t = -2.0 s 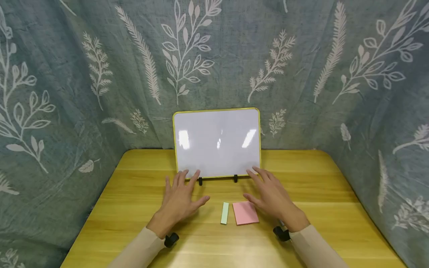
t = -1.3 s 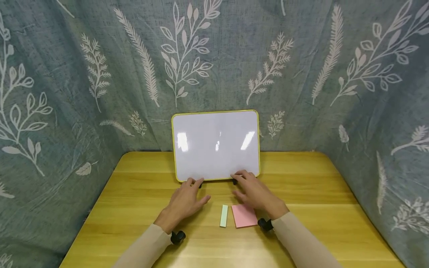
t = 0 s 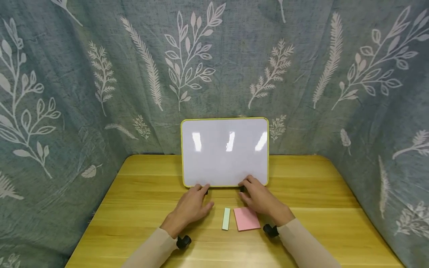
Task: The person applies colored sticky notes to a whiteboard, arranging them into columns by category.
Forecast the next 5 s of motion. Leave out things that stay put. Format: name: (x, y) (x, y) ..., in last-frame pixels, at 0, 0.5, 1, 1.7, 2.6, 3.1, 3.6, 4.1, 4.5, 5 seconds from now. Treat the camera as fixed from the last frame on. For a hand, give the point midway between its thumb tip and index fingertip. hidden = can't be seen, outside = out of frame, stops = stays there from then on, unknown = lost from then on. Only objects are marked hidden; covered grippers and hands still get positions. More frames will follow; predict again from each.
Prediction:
yellow-framed whiteboard on stand: (225, 152) (232, 156) stops
left hand: (216, 191) (221, 197) (223, 198) (222, 199) (234, 214) (233, 216) (232, 216) stops
right hand: (244, 188) (250, 192) (251, 194) (252, 195) (249, 195) (243, 197) (239, 202) (230, 217) stops

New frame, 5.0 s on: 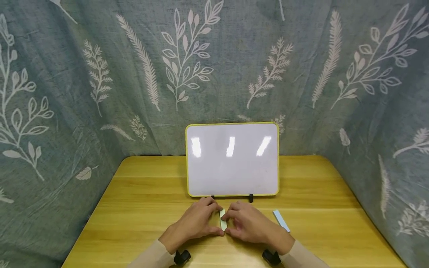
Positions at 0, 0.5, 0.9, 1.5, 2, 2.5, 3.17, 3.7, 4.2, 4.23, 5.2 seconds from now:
narrow green sticky note: hidden hidden hidden (223, 219) (223, 217) (222, 215) (222, 214) (223, 212) (224, 211) (224, 211) (229, 204)
right hand: (229, 222) (227, 223) (228, 222) (229, 219) (228, 217) (229, 215) (228, 212) (230, 206) (232, 204) (232, 203) (237, 196)

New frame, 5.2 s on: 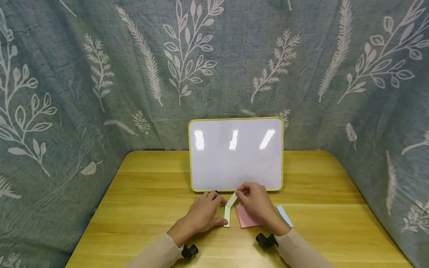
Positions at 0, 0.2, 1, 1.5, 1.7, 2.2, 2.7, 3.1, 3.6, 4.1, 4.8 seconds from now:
narrow green sticky note: (232, 199) (233, 198) (238, 190) (239, 186) (236, 185) (226, 179) (225, 176) (223, 177) (221, 174) (217, 171) (214, 161)
left hand: (232, 210) (231, 210) (232, 211) (233, 205) (231, 197) (233, 180) (230, 177) (228, 175) (225, 172) (222, 168) (217, 157)
right hand: (240, 191) (241, 190) (247, 183) (248, 181) (246, 180) (240, 180) (236, 183) (233, 184) (231, 174) (225, 171) (220, 162)

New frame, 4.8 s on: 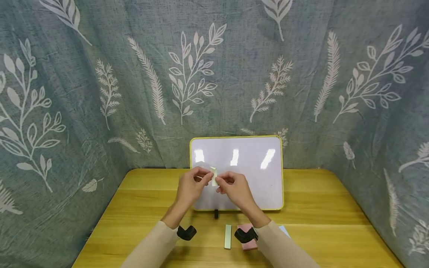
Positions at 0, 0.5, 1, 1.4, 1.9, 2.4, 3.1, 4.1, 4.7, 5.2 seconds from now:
narrow green sticky note: (214, 176) (210, 165) (203, 155) (201, 152) (202, 153) (206, 153) stops
left hand: (217, 172) (204, 153) (200, 142) (201, 141) (202, 141) (206, 140) (208, 140) stops
right hand: (220, 178) (216, 166) (209, 157) (208, 154) (208, 155) (212, 155) stops

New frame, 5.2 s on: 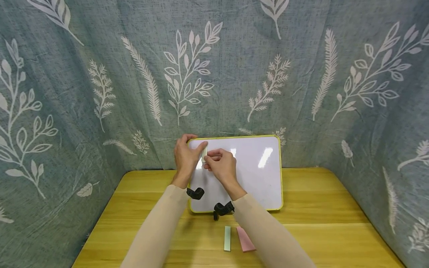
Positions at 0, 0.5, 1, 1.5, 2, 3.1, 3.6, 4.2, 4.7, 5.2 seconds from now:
left hand: (207, 139) (204, 139) (201, 140) (199, 148) (205, 167) (227, 229) (231, 237) stops
right hand: (211, 154) (211, 155) (213, 160) (222, 174) (228, 197) (229, 236) (230, 237) (232, 235) (232, 231) (233, 230)

